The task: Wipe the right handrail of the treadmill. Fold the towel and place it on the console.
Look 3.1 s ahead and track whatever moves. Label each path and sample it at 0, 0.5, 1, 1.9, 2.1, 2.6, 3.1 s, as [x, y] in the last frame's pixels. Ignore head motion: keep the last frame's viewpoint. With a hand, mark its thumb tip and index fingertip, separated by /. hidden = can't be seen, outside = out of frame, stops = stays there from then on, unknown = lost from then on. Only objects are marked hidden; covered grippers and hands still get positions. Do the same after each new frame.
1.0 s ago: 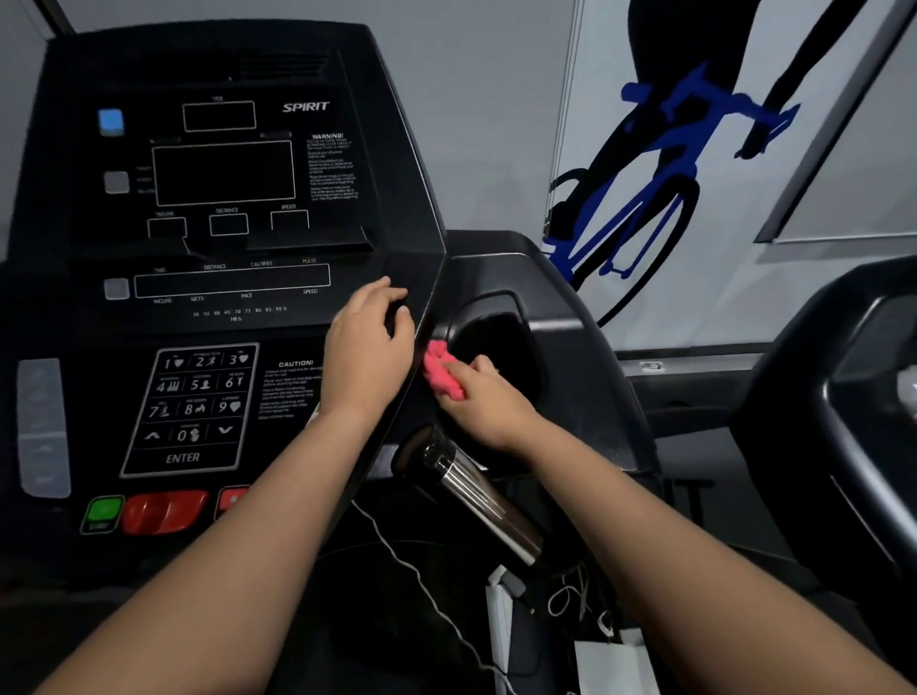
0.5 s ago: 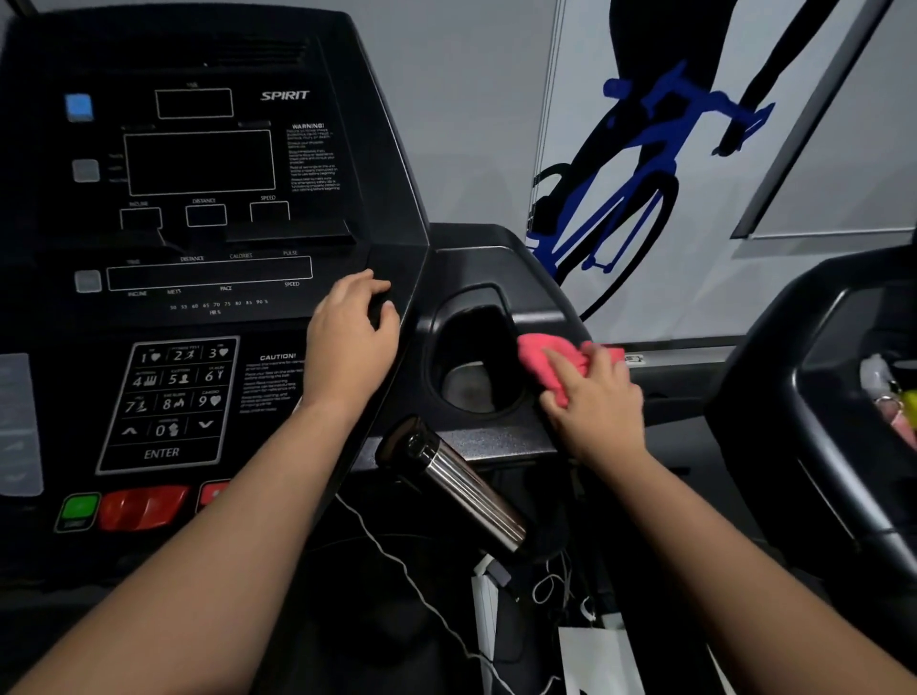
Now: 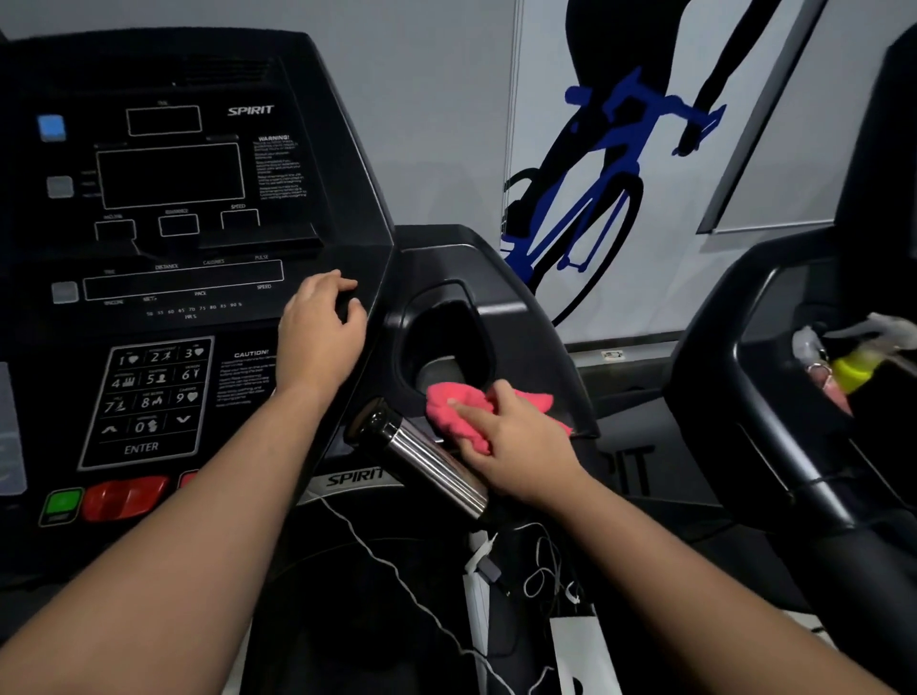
pink towel: [470, 410] [575, 341] [517, 364] [343, 311] [297, 314] [133, 323] [176, 365]
left hand: [354, 300]/[354, 282] [356, 301]/[355, 284] [352, 301]/[353, 282] [310, 246]/[287, 279] [246, 257]/[220, 251] [29, 222]/[1, 201] [98, 301]/[94, 281]
right hand: [463, 434]/[454, 400] [580, 340]/[579, 324] [521, 381]/[516, 352] [364, 228]/[390, 268] [324, 196]/[343, 238] [161, 191]/[185, 239] [218, 292]/[227, 275]

